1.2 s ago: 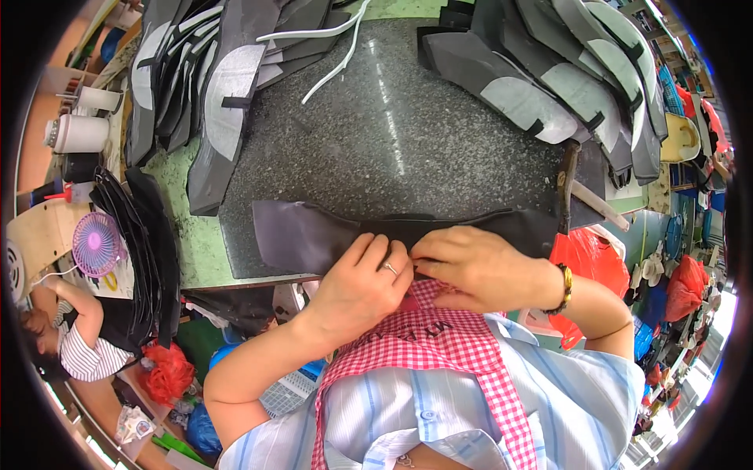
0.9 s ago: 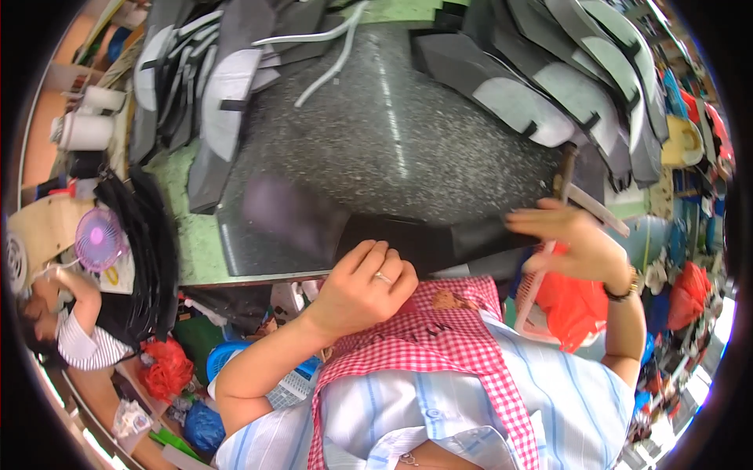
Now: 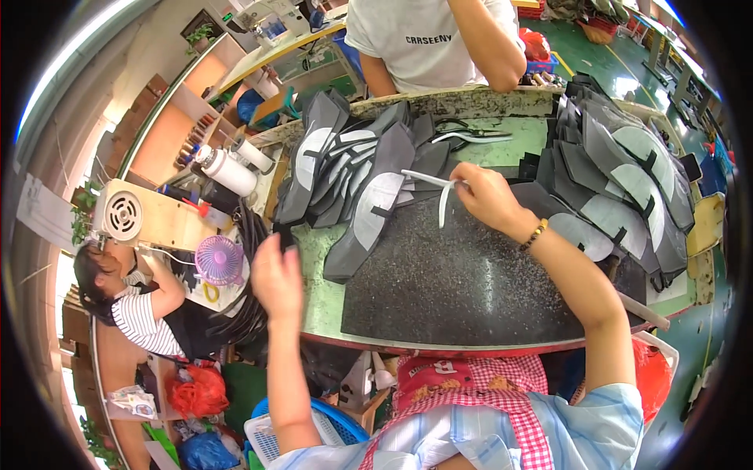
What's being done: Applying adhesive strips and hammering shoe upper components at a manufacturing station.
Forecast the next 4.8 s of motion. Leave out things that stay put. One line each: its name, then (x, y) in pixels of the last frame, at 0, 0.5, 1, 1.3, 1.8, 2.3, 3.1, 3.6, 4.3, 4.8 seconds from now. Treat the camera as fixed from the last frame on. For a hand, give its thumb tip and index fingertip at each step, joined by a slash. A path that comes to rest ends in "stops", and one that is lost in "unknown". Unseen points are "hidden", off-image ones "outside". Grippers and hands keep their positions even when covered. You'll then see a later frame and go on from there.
gray and black shoe upper with white patch: (374, 211) (451, 285) (477, 337) (483, 334) (483, 334) (483, 334) (490, 305) (479, 297) (486, 295) (499, 295)
white foam strip: (431, 179) (535, 134) (553, 237) (549, 262) (575, 277) (603, 273) (547, 330) (491, 312) (485, 300) (496, 299)
white foam strip: (444, 204) (476, 143) (479, 270) (468, 284) (508, 291) (387, 168) (401, 174) stops
left hand: (300, 255)/(282, 238) (428, 307)/(436, 284) (484, 359)/(483, 330) (486, 271)/(493, 269) (469, 282)/(494, 247) (410, 222)/(417, 176) (475, 359)/(483, 328) (423, 316)/(422, 314) (477, 349)/(474, 323) (493, 359)/(499, 310)
right hand: (461, 184)/(458, 181) (516, 138)/(513, 136) (524, 247)/(518, 243) (521, 281)/(507, 277) (547, 286)/(533, 280) (618, 282)/(616, 274) (540, 344)/(528, 347) (498, 322)/(498, 310) (493, 313)/(504, 307) (539, 306)/(545, 295)

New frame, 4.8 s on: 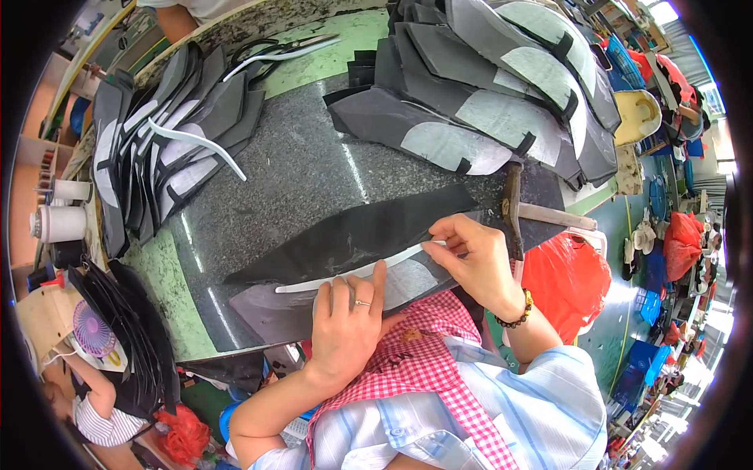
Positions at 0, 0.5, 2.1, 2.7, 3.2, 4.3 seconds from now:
gray and black shoe upper with white patch: (367, 258) (362, 273) (364, 293) (341, 300) (340, 305) (345, 296)
white foam strip: (362, 273) (349, 283) (273, 282) (288, 280) hidden hidden
left hand: (396, 318)/(377, 266) (370, 322)/(372, 282) (316, 327)/(314, 300) (306, 326)/(277, 284) (252, 278)/(248, 282) (340, 336)/(343, 309)
right hand: (428, 247)/(433, 231) (423, 253)/(437, 221) (395, 320)/(373, 290) (321, 306)/(308, 277) (331, 338)/(307, 303) (395, 328)/(362, 304)

